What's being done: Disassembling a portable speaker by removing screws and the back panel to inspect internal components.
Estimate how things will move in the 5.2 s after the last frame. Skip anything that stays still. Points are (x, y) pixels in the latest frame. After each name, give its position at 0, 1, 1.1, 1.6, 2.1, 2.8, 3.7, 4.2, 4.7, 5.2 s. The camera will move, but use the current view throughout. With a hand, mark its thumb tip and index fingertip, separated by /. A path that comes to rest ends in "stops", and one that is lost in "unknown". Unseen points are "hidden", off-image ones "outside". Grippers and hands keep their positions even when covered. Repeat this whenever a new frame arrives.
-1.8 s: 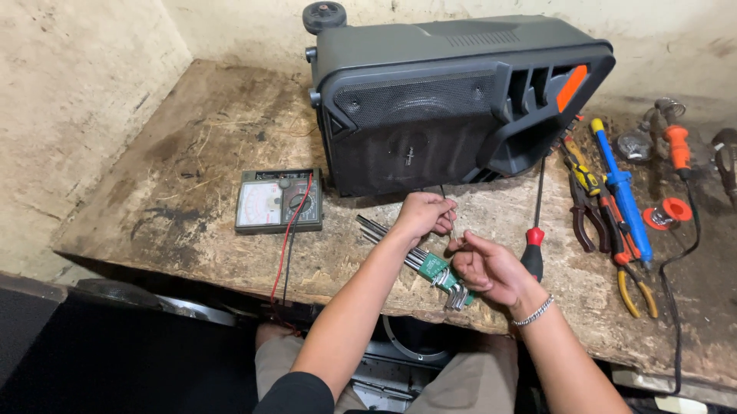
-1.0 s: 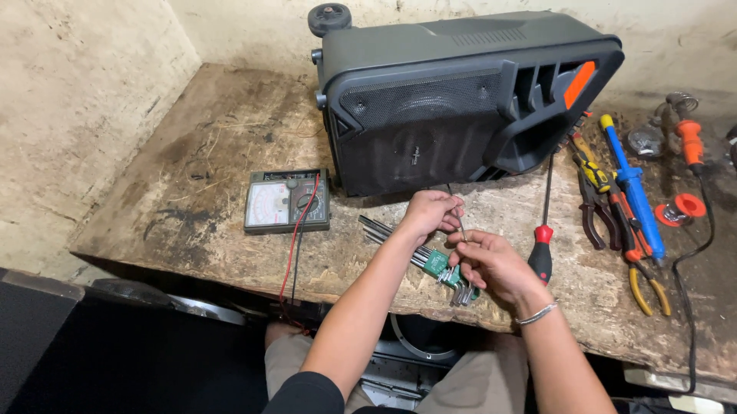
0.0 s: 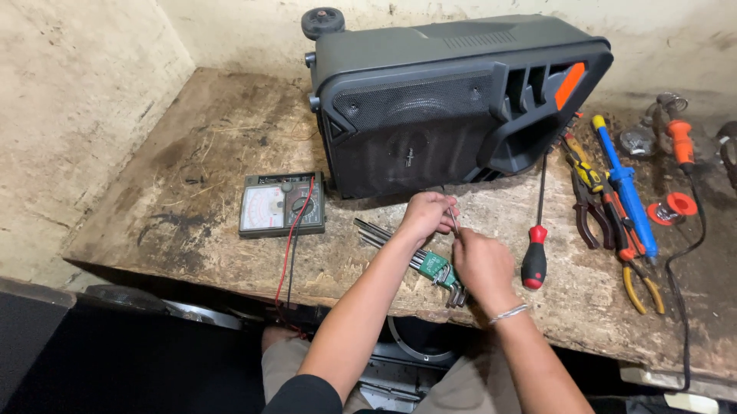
hex key set in green holder: (430, 265) (430, 265) (430, 265) (430, 265) (430, 265) (430, 265) (430, 265) (430, 265) (430, 265) (442, 257)
thin silver hex key: (453, 216) (446, 218) (446, 219) (451, 221) (446, 221) (445, 219) (460, 230) (470, 237) hidden hidden
left hand: (449, 199)/(454, 202) (440, 192)/(445, 191) (443, 193)/(446, 192) (447, 194)/(446, 195) (444, 194)/(448, 195) (443, 188)/(445, 192) (437, 190)/(448, 192) (436, 195)/(445, 199) (190, 182)/(186, 179) (279, 151)/(259, 134)
right hand: (456, 242)/(456, 239) (449, 241)/(446, 229) (449, 243)/(448, 231) (448, 246)/(452, 232) (448, 244)/(446, 233) (445, 247)/(448, 230) (459, 260)/(456, 250) (488, 264)/(482, 254) (451, 256)/(447, 250) (436, 268)/(442, 244)

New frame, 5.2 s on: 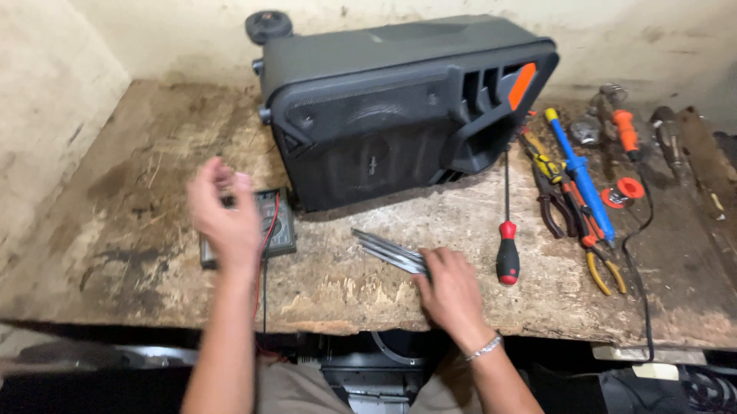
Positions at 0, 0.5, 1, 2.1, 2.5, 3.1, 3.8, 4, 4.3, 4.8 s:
black portable speaker: (409, 109) (409, 109) (423, 102) (413, 99) (413, 99) (413, 99) (413, 99) (413, 99) (413, 99) (407, 114)
black mesh speaker grille: (371, 146) (371, 146) (371, 146) outside (91, 48) (157, 69) (188, 111) (195, 117) (209, 128) (209, 128)
hex key set in green holder: (420, 265) (479, 265) (479, 265) (479, 265) (480, 262) (478, 249) (478, 248) (475, 256) (455, 260) (457, 270)
left hand: (240, 175)/(215, 159) (333, 185)/(280, 154) (268, 74)/(301, 65) outside (2, 41)/(7, 71) (133, 92)/(100, 88) (160, 130)/(166, 134) (168, 122)/(140, 159) (185, 111)/(154, 117) (319, 121)/(260, 95)
right hand: (416, 277)/(420, 252) (446, 172)/(464, 129) (383, 136)/(416, 80) (553, 229)/(556, 191) (471, 272)/(484, 239) (474, 260)/(483, 230) (478, 257)/(482, 230) (471, 263)/(478, 236) (456, 267)/(468, 234) (476, 273)/(467, 255)

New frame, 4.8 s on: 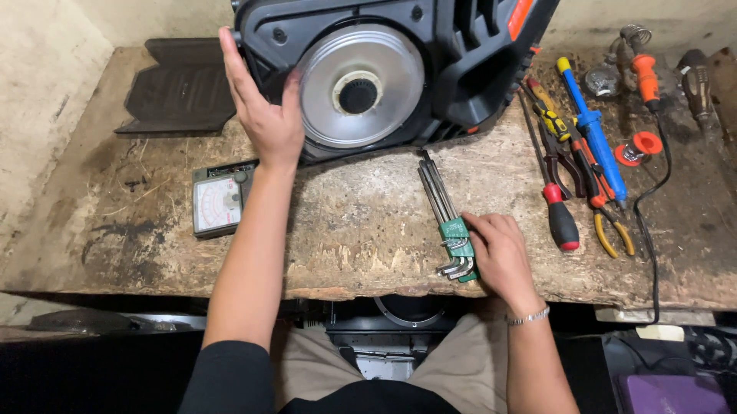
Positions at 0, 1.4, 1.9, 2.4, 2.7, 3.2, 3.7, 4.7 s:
hex key set in green holder: (454, 232) (454, 232) (449, 226) (468, 209) (466, 204) (466, 208) (466, 212) (461, 218)
left hand: (294, 70)/(223, 41) (279, 56)/(217, 18) (267, 73)/(207, 46) (471, 242)/(455, 211) (462, 233)/(455, 204) (465, 232)/(459, 200) (464, 235)/(460, 205) (456, 241)/(459, 212)
right hand: (473, 234)/(464, 215) (497, 200)/(503, 198) (440, 234)/(459, 206) (512, 212)/(507, 197) (482, 218)/(486, 201) (484, 207)/(483, 187) (485, 216)/(478, 198) (484, 213)/(466, 193)

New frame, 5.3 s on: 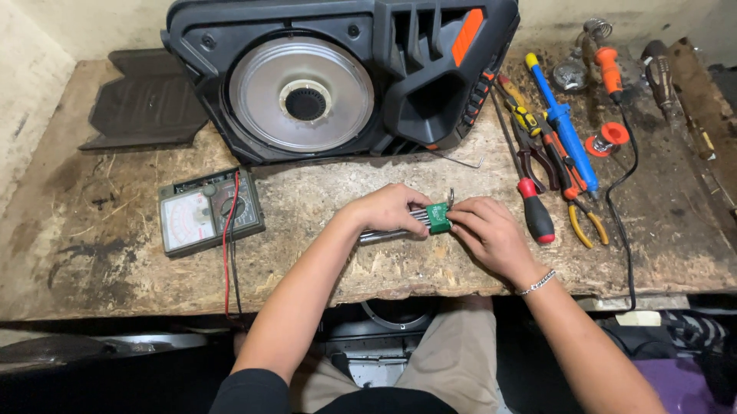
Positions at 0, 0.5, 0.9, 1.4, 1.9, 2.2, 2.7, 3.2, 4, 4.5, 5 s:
hex key set in green holder: (434, 219) (428, 205) (452, 209) stops
silver hex key: hidden (456, 203) (555, 145) (498, 138) (487, 120) (485, 121) (484, 120) (490, 125) (486, 121) (483, 122) (493, 121)
left hand: (428, 236)/(435, 211) (411, 222)/(421, 196) (433, 128)/(425, 91) (364, 34)/outside (477, 109)/(482, 116) (489, 106)/(493, 103) (486, 106)/(491, 103) (489, 101)/(492, 100) (485, 102)/(487, 103) (485, 102)/(487, 103) (489, 92)/(492, 98)
right hand: (452, 226)/(448, 219) (479, 195)/(480, 196) (579, 151)/(579, 147) (503, 163)/(497, 163) (496, 153)/(491, 155) (497, 152)/(490, 153) (496, 151)/(490, 153) (508, 147)/(503, 145) (497, 151)/(496, 150) (494, 153)/(492, 152) (504, 135)/(505, 130)

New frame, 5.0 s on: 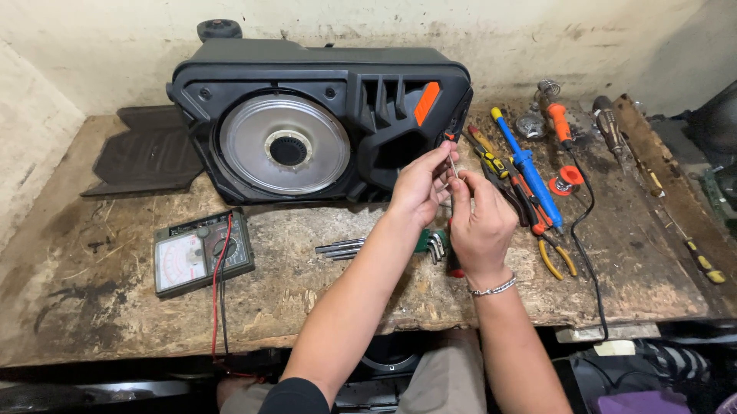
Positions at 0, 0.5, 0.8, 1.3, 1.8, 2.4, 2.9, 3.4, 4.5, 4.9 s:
silver hex key: (453, 167) (452, 166) (452, 169) (453, 168) (448, 169) (450, 172) (450, 173) (451, 168) (457, 190) (470, 202)
right hand: (458, 178)/(459, 174) (453, 187)/(448, 180) (460, 191)/(462, 181) (482, 189)/(472, 182) (469, 181)/(435, 175) (470, 177)/(438, 178) (456, 173)/(445, 182) (457, 171)/(445, 178) (452, 171)/(447, 183) (465, 216)/(468, 226)

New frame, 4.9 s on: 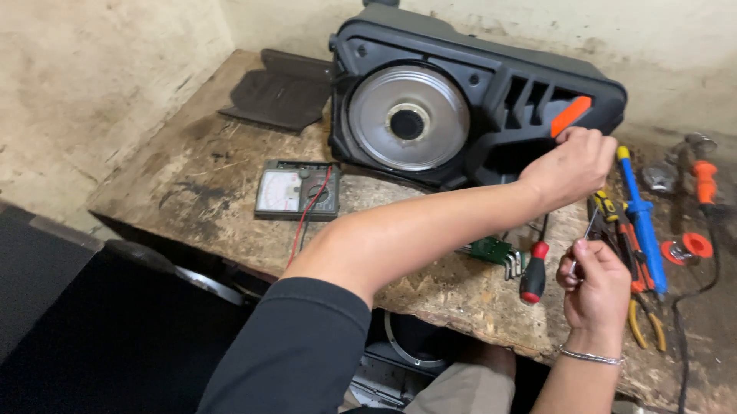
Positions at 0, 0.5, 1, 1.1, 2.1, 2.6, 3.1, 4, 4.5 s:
silver hex key: (588, 229) (584, 242) (541, 249) (543, 248) hidden hidden (621, 156) (630, 155) (631, 161)
left hand: (597, 159)/(587, 155) (596, 159)/(592, 159) (589, 156)/(588, 151) (587, 155)/(586, 150) (490, 166)/(489, 166) (217, 162)/(210, 162) (596, 165)/(592, 166) (630, 139)/(635, 145) (625, 137)/(636, 140)
right hand: (576, 242)/(576, 252) (571, 258)/(573, 268) (531, 263)/(528, 269) (532, 262)/(527, 271) (532, 268)/(527, 263) (542, 262)/(534, 259) (617, 175)/(601, 173) (655, 172)/(625, 175) (645, 178)/(635, 179)

